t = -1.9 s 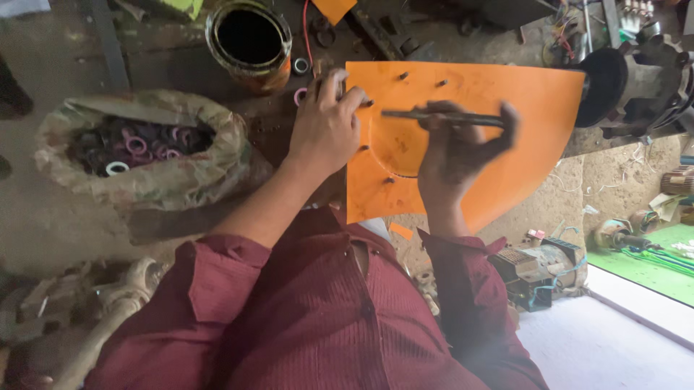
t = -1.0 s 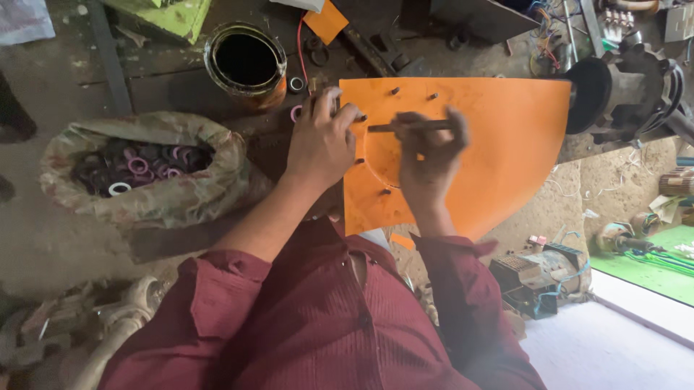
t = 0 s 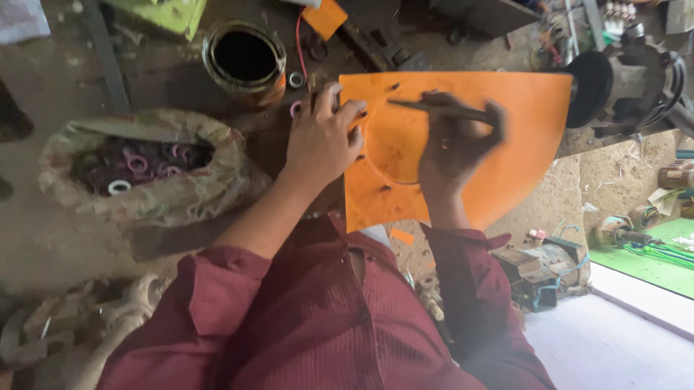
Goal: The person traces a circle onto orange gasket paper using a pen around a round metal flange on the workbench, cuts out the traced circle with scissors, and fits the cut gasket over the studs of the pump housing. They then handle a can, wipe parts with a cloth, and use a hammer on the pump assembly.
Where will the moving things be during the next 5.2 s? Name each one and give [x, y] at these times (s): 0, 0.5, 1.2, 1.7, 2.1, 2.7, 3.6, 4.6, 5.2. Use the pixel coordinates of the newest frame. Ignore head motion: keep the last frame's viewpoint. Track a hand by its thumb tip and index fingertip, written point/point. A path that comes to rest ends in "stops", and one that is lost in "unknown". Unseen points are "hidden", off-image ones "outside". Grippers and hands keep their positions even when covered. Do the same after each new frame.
metal rod: [442, 110] [442, 108] [443, 104] [430, 106] [450, 100] [425, 102] [434, 102] [451, 101] [448, 109]
right hand: [430, 107]/[474, 100] [437, 105]/[489, 105] [440, 99]/[483, 99] [432, 107]/[437, 107] [443, 99]/[474, 99] [429, 101]/[443, 98] [431, 106]/[432, 103] [450, 105]/[450, 102] [451, 115]/[451, 111]

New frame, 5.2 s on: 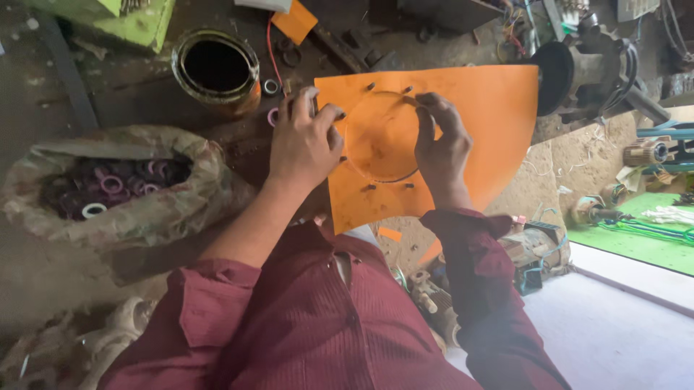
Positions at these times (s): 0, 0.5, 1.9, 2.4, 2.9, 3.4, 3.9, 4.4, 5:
metal rod: [424, 105] [428, 104] [445, 101] [446, 104] [453, 108] [452, 115] [451, 112] [444, 115] [460, 118]
right hand: [427, 111]/[427, 107] [430, 109]/[433, 100] [444, 106]/[456, 87] [450, 110]/[446, 101] [455, 111]/[455, 106] [455, 119]/[456, 115] [452, 116]/[451, 111] [441, 116]/[440, 106] [461, 122]/[489, 103]

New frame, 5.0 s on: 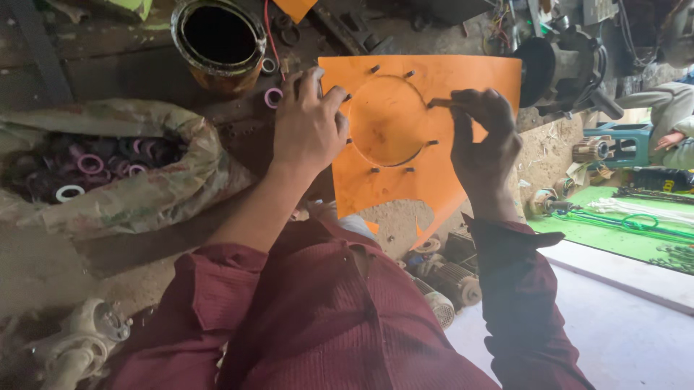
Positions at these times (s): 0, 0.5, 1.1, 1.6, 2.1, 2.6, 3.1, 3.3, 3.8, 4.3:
right hand: [457, 108]/[488, 89] [457, 106]/[460, 97] [461, 113]/[455, 104] [457, 119]/[459, 107] [457, 119]/[457, 106] [456, 118]/[454, 106] [458, 118]/[462, 107] [462, 116]/[489, 91] [462, 114]/[490, 91] [457, 113]/[485, 83]

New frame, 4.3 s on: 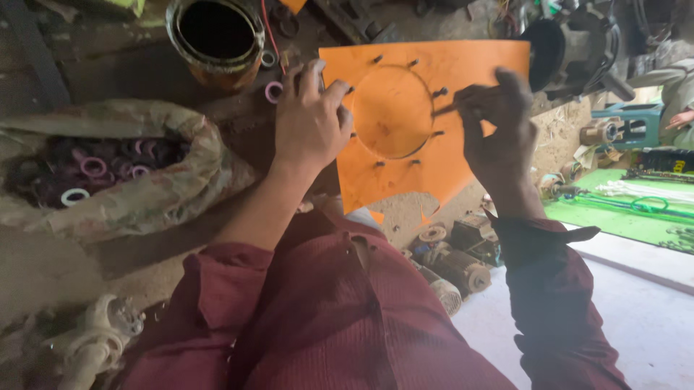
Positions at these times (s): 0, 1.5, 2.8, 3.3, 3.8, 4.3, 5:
metal rod: [464, 103] [459, 104] [467, 85] [448, 78] [413, 74] [417, 79] [432, 85]
right hand: [464, 102]/[493, 70] [454, 103]/[478, 71] [462, 89]/[492, 70] [445, 82]/[483, 60] [416, 72]/[450, 53] [418, 76]/[432, 76] [423, 87]/[465, 76]

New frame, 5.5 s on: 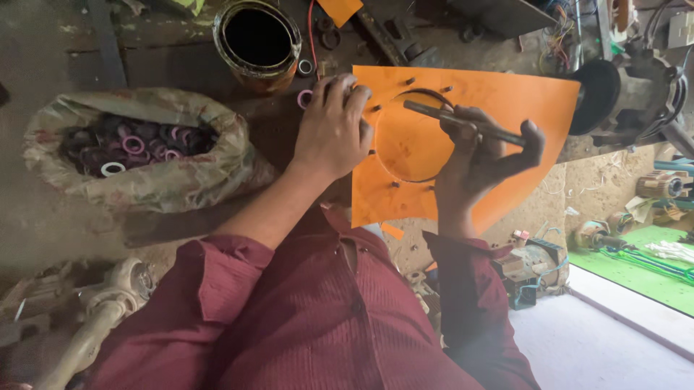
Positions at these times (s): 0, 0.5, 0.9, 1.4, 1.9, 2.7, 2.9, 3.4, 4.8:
metal rod: [464, 124] [434, 126] [551, 192] [543, 237] [537, 247] [529, 220] [464, 250] [234, 161] hidden
orange paper disc: [412, 141] [412, 141] [412, 141] [401, 128] [378, 98] [140, 288] [217, 281] stops
left hand: [361, 119]/[362, 91] [359, 119]/[362, 91] [378, 131]/[386, 109] [393, 167]/[385, 149] [383, 125]/[398, 123] [290, 268]/[277, 246] [434, 273]/[428, 234] [222, 167]/[205, 149] unknown
right hand: [458, 122]/[510, 119] [433, 125]/[471, 116] [556, 191]/[615, 199] [544, 238]/[591, 245] [536, 245]/[574, 244] [528, 219]/[565, 208] [462, 224]/[485, 206] [471, 249]/[481, 229] outside

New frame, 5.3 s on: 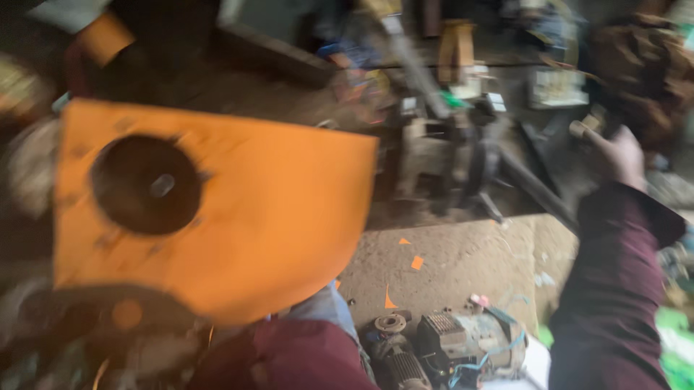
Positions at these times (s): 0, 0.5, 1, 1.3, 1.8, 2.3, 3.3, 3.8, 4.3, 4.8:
large metal scissors: [591, 126] [435, 230] [277, 335] [226, 316] [215, 266] [231, 260] [272, 239] [276, 213] [292, 199] [294, 188]

